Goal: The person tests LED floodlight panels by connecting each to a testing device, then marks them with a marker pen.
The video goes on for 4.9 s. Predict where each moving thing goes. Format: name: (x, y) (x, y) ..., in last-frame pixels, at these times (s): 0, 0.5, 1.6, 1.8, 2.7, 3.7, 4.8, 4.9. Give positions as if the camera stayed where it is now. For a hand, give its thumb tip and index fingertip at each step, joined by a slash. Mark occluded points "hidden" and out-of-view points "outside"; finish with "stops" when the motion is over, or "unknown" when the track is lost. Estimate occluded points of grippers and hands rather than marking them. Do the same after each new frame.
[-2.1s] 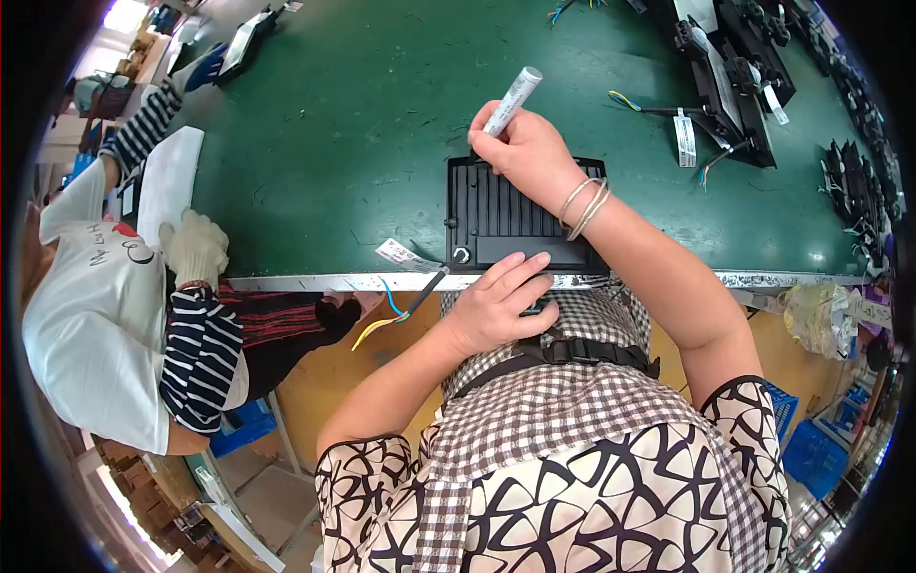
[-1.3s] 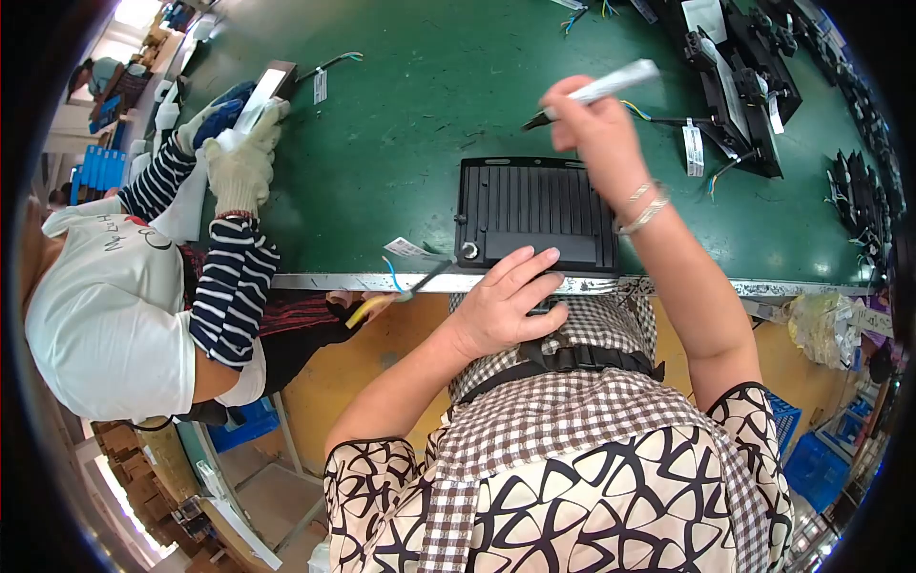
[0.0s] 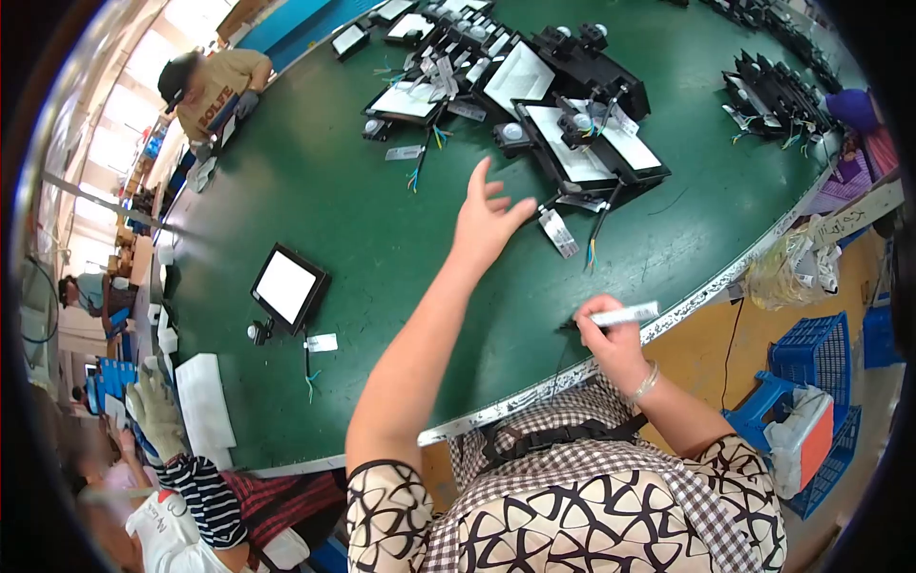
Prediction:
white marker pen: (613, 317) (631, 328) (463, 302) (458, 305) (458, 305) (457, 303) (481, 337) (482, 336)
black LED floodlight with sensor: (568, 145) (534, 172) (400, 373) stops
left hand: (528, 205)/(482, 163) (503, 151)/(495, 158) (339, 380)/(346, 380) stops
right hand: (579, 319)/(580, 320) (607, 327)/(607, 327) (438, 322)/(443, 326) (434, 326)/(438, 328) (431, 323)/(436, 326) (430, 326)/(436, 328) (453, 357)/(458, 359) (454, 357)/(460, 360)

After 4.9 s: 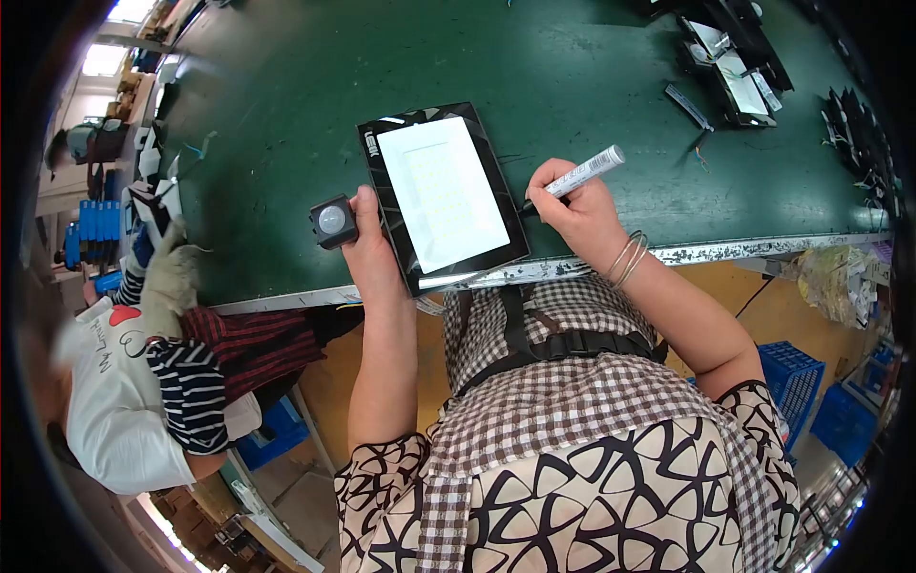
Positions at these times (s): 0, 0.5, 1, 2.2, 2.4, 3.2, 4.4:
white marker pen: (577, 176) (574, 177) (599, 200) (588, 203) (586, 203) (625, 179) (513, 102)
black LED floodlight with sensor: (442, 195) (442, 196) (435, 193) (421, 185) (421, 185) (444, 191) (394, 173)
left hand: (362, 190)/(375, 194) (361, 195)/(375, 193) (351, 199)/(365, 196) (346, 209)/(354, 205) (345, 209)/(353, 205) (359, 224)/(364, 224) (429, 270)/(430, 263)
right hand: (533, 192)/(536, 199) (531, 191)/(535, 199) (556, 215)/(560, 222) unknown

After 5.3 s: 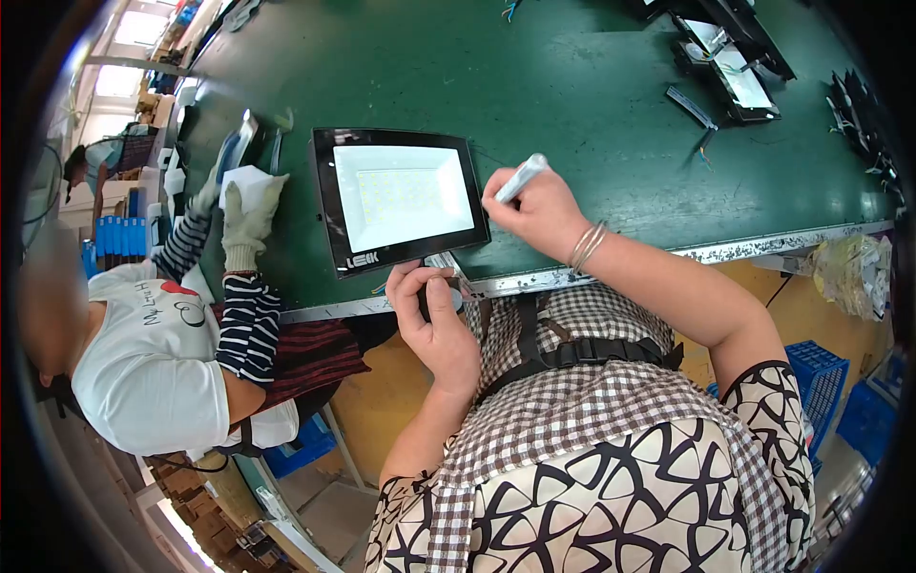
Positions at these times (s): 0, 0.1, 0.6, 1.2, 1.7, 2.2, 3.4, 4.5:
white marker pen: (515, 183) (516, 189) (539, 192) (530, 187) (520, 145) (504, 107) (510, 123) (499, 209)
black LED floodlight with sensor: (402, 196) (400, 197) (392, 200) (392, 202) (392, 202) (390, 201) (385, 201) (449, 217)
left hand: (431, 280)/(434, 271) (424, 277)/(427, 268) (398, 275)/(404, 264) (401, 276)/(408, 267) (403, 278)/(412, 268) (402, 277)/(410, 268) (383, 276)/(392, 267) (354, 237)/(377, 226)
right hand: (490, 197)/(495, 198) (493, 202)/(500, 203) (503, 212)/(508, 211) (492, 208)/(499, 208) (482, 163)/(489, 168) (471, 121)/(477, 129) (477, 140)/(482, 146) (456, 241)/(458, 241)

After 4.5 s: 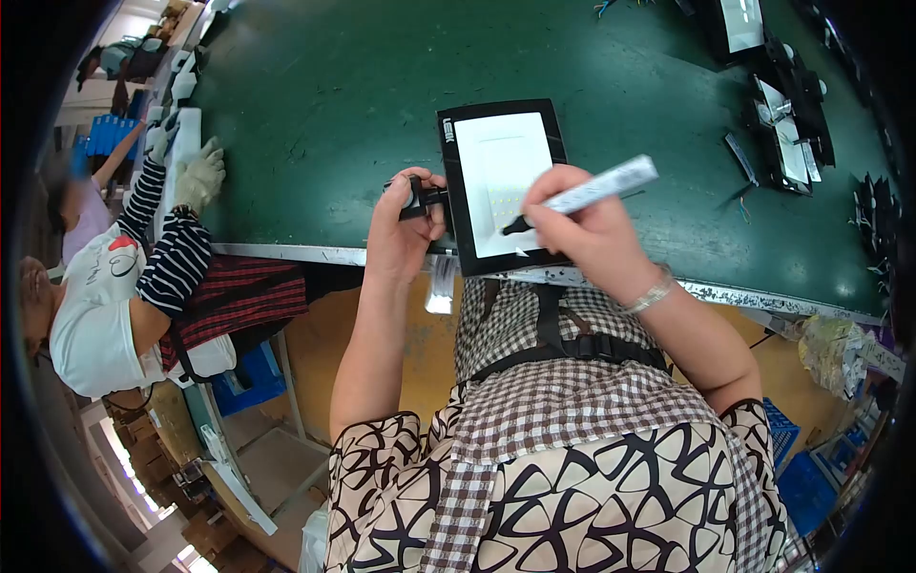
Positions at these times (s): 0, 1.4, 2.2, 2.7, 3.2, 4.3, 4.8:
white marker pen: (582, 195) (515, 225) (511, 84) (491, 107) (493, 103) (502, 71) (486, 72)
right hand: (529, 213)/(529, 213) (477, 258)/(480, 254) (467, 105)/(473, 111) (450, 134)/(460, 136) (451, 128)/(458, 131) (452, 92)/(456, 96) (443, 96)/(452, 100)

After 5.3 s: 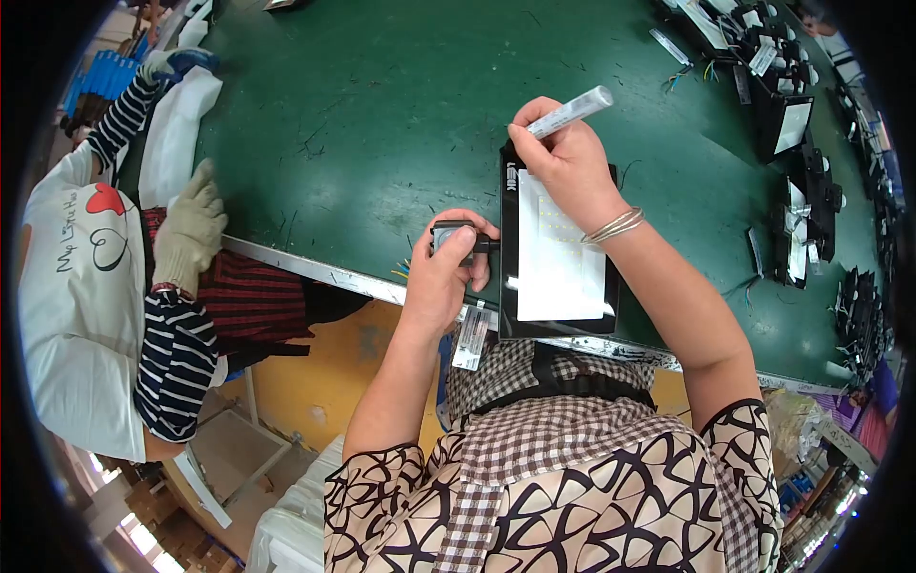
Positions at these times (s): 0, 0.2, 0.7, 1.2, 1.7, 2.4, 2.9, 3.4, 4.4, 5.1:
white marker pen: (561, 117) (551, 120) (567, 117) (659, 125) (729, 229) (728, 253) (708, 243) (710, 242) (684, 204) (765, 314)
black LED floodlight with sensor: (560, 244) (560, 248) (560, 248) (564, 245) (566, 226) (565, 250) (563, 251) (563, 252) (563, 249) (360, 57)
left hand: (463, 229)/(478, 223) (462, 233)/(477, 227) (465, 233)/(480, 227) (484, 234)/(476, 209) (500, 193)/(485, 171) (539, 353)/(566, 352) (541, 357)/(565, 353) (540, 359)/(564, 355) (539, 358)/(564, 352) (290, 63)/(287, 65)
right hand: (514, 134)/(520, 140) (509, 133)/(516, 138) (516, 135)/(522, 143) (624, 111)/(623, 116) (713, 211)/(710, 215) (702, 238)/(699, 242) (673, 248)/(671, 251) (673, 239)/(670, 242) (641, 207)/(637, 211) (754, 295)/(752, 298)

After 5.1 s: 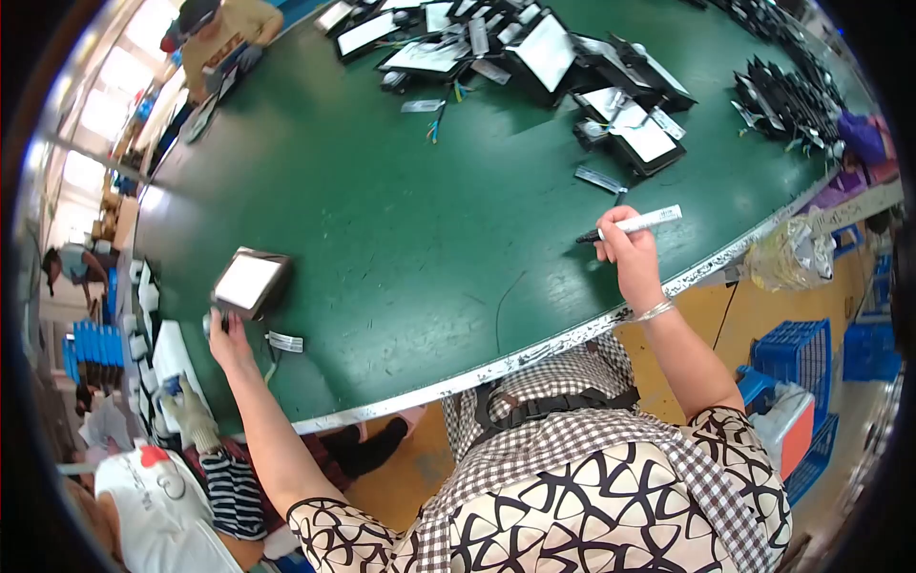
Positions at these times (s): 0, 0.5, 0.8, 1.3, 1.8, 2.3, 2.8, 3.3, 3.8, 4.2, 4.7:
white marker pen: (630, 225) (660, 248) (663, 249) (661, 248) (667, 251) (676, 261) (679, 266) (690, 272) (691, 268) (687, 255) (682, 251)
black LED floodlight with sensor: (250, 281) (258, 260) (258, 260) (258, 260) hidden hidden hidden hidden hidden hidden hidden
black LED floodlight with sensor: (653, 72) (653, 72) (653, 72) (653, 72) (653, 72) (653, 72) (654, 69) (664, 79) (647, 147) (432, 324) (430, 310)
left hand: (214, 310)/(215, 310) (111, 209)/(123, 166) (352, 349)/(346, 319) (330, 390)/(317, 357) (323, 242)/(310, 201) (670, 109)/(662, 111) (661, 56)/(611, 33) (681, 41)/(663, 29) (715, 56)/outside (367, 327)/(349, 304) (358, 328)/(341, 322)
right hand: (602, 222)/(604, 226) (633, 242)/(634, 244) (635, 244)/(637, 244) (634, 241)/(636, 243) (642, 242)/(644, 244) (651, 246)/(652, 248) (651, 251)/(656, 251) (660, 255)/(665, 254) (666, 248)/(671, 247) (665, 237)/(665, 238) (660, 235)/(658, 236)

